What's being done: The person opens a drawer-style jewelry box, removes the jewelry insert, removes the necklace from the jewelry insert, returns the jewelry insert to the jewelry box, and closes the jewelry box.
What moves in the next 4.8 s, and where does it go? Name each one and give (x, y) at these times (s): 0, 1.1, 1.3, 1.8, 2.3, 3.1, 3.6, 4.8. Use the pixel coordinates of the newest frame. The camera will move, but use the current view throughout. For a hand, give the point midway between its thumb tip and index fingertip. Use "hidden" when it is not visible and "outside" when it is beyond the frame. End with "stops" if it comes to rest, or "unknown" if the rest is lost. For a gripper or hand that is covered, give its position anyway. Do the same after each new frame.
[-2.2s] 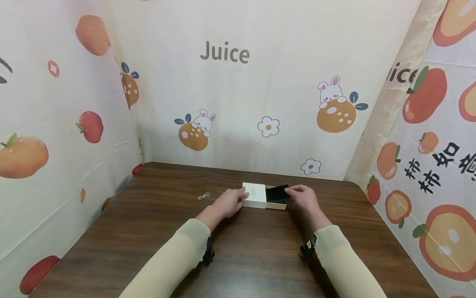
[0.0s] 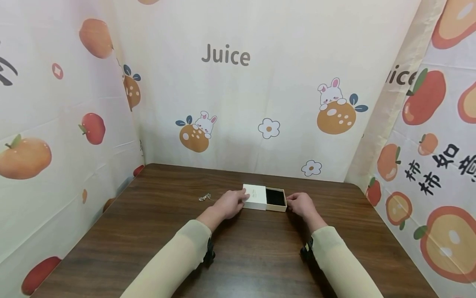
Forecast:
right hand: (288, 204) (285, 203) (285, 203) (284, 203) (283, 203) (277, 202) (275, 202) (269, 202)

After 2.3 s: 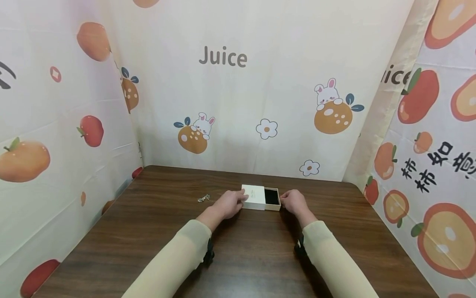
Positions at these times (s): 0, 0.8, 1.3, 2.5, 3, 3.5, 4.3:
white drawer-style jewelry box: (254, 197) (254, 197) (254, 197) (254, 197) (254, 197) (254, 195) (245, 182)
left hand: (245, 202) (245, 202) (245, 201) (246, 202) (246, 203) (257, 203) (255, 196)
right hand: (282, 203) (276, 202) (273, 202) (268, 202) (268, 201) (276, 199) (278, 199)

